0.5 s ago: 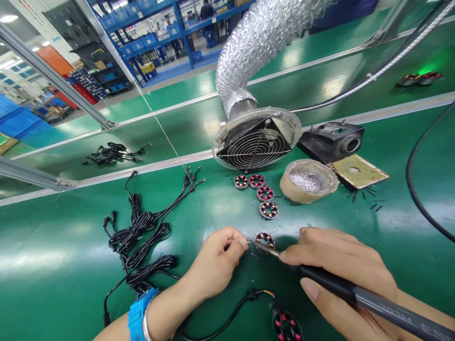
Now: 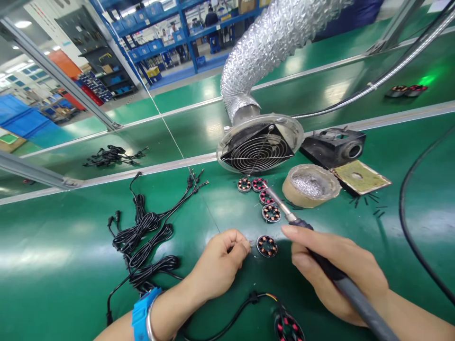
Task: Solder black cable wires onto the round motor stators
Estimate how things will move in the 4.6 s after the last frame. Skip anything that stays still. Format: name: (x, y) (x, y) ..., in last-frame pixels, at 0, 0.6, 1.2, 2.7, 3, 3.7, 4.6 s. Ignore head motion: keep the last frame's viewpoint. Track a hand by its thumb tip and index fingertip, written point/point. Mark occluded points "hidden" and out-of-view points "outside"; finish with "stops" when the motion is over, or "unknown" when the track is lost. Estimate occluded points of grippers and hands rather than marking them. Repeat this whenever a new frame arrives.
soldering iron: (338, 277) (332, 306) (338, 307) hidden (277, 257) (291, 277) (296, 263)
round motor stator: (267, 246) (267, 246) (267, 246) hidden (253, 245) (259, 243) (258, 241)
right hand: (295, 249)/(276, 238) (302, 275)/(275, 266) (309, 283)/(283, 277) unknown

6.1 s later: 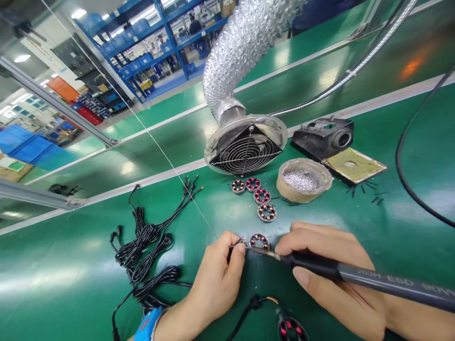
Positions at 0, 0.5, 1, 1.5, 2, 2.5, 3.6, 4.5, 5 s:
soldering iron: (334, 270) (346, 278) (337, 285) (347, 291) (359, 280) hidden (286, 264) hidden hidden
coiled black cable: (156, 282) (157, 281) (157, 282) (158, 281) (157, 282) (152, 285) (146, 287) (123, 310) outside
black cable with attached stator: (255, 302) (255, 302) (255, 302) (255, 302) (255, 302) (255, 302) (255, 302) (255, 302) (235, 304)
left hand: (242, 242)/(241, 257) (242, 243)/(242, 259) (242, 242)/(241, 257) (242, 242)/(241, 257) (243, 242)/(241, 259) (242, 240)/(238, 259) (246, 253)/(248, 262) (150, 310)/(158, 272) outside/(140, 340)
right hand: (296, 261)/(283, 265) (304, 265)/(291, 267) (299, 272)/(283, 270) (307, 276)/(286, 271) (311, 252)/(293, 244) unknown

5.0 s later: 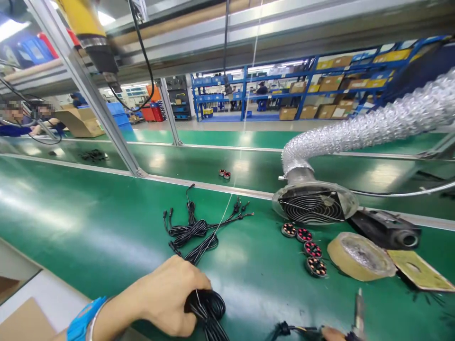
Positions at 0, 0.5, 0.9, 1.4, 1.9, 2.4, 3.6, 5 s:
soldering iron: hidden (302, 220) (244, 148) (250, 155) (236, 241) (272, 278) (349, 311) (336, 327)
round motor stator: hidden (275, 196) (266, 183) (258, 171) (253, 163) stops
coiled black cable: (206, 305) (133, 145) (188, 136) (226, 167) stops
black cable with attached stator: (282, 330) (259, 195) (226, 146) (232, 165) (241, 166) stops
round motor stator: (316, 267) (316, 267) (316, 267) (316, 267) (316, 267) (316, 267) (313, 289) (301, 310)
coiled black cable: (203, 248) (203, 248) (203, 248) (203, 248) (201, 238) (213, 262) stops
coiled black cable: (188, 232) (188, 232) (188, 232) (191, 228) (194, 225) (204, 246) (200, 249) (193, 247)
left hand: (184, 316)/(189, 309) (174, 200)/(182, 194) (197, 160)/(192, 151) unknown

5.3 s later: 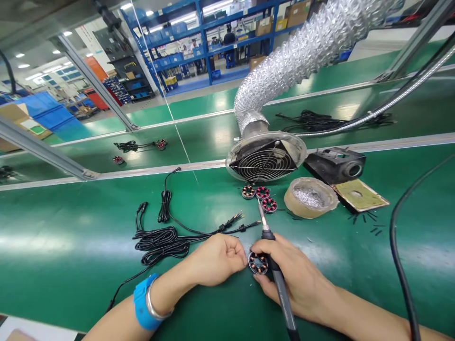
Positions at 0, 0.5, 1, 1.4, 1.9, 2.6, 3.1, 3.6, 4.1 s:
soldering iron: (277, 275) (279, 275) (280, 275) (281, 273) (280, 273) (292, 254) (290, 254) (303, 252) (300, 289)
round motor stator: (259, 262) (259, 263) (260, 262) (261, 261) (260, 261) (275, 248) (273, 248) (274, 249) hidden
coiled black cable: (165, 253) (165, 253) (165, 253) (165, 253) (165, 253) (156, 254) (161, 252) (165, 254) (160, 265)
left hand: (247, 260)/(239, 264) (251, 255)/(241, 262) (249, 261)/(238, 263) (247, 269)/(252, 275) (249, 271)/(241, 271) (208, 235)/(208, 234) (203, 213)/(201, 212) (242, 246)/(240, 249) (259, 255)/(256, 275)
right hand: (266, 266)/(254, 259) (267, 267)/(256, 257) (266, 266)/(257, 254) (265, 265)/(258, 251) (265, 268)/(258, 253) (276, 250)/(267, 232) (275, 250)/(265, 232) (277, 249)/(273, 227) (269, 263)/(260, 268)

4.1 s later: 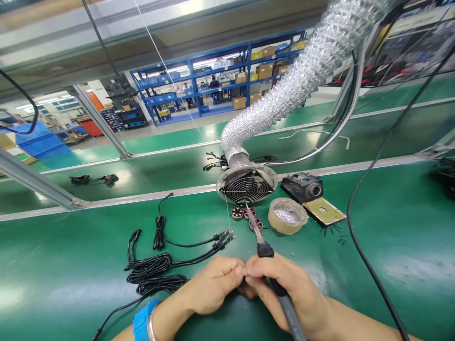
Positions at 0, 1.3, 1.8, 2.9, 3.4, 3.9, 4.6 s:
soldering iron: (279, 289) (272, 276) (273, 272) (311, 265) (308, 268) (309, 280) (304, 286)
coiled black cable: (161, 285) (152, 283) (160, 280) (155, 278) stops
left hand: (247, 266)/(248, 290) (241, 270)/(239, 280) (246, 258)/(241, 269) (245, 250)/(242, 257) stops
right hand: (256, 272)/(247, 275) (254, 258)/(240, 254) (258, 253)/(241, 247) (285, 255)/(276, 254) (283, 258)/(273, 255) (285, 269)/(272, 260) (280, 277)/(267, 264)

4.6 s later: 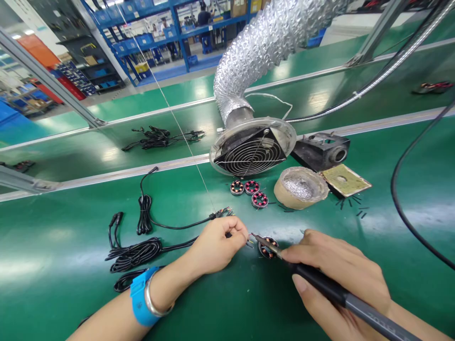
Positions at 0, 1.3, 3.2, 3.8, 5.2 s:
soldering iron: (340, 295) outside (421, 267) (285, 259) (360, 265)
coiled black cable: (132, 279) (126, 268) hidden (127, 279) (147, 273)
left hand: (248, 234)/(245, 242) (252, 234)/(245, 243) (259, 234)/(240, 240) (248, 238)/(245, 248) (250, 241)/(241, 251)
right hand: (298, 273)/(283, 261) (412, 207)/(388, 202) (371, 242)/(353, 230) (260, 236)/(252, 246) (316, 248)/(306, 246)

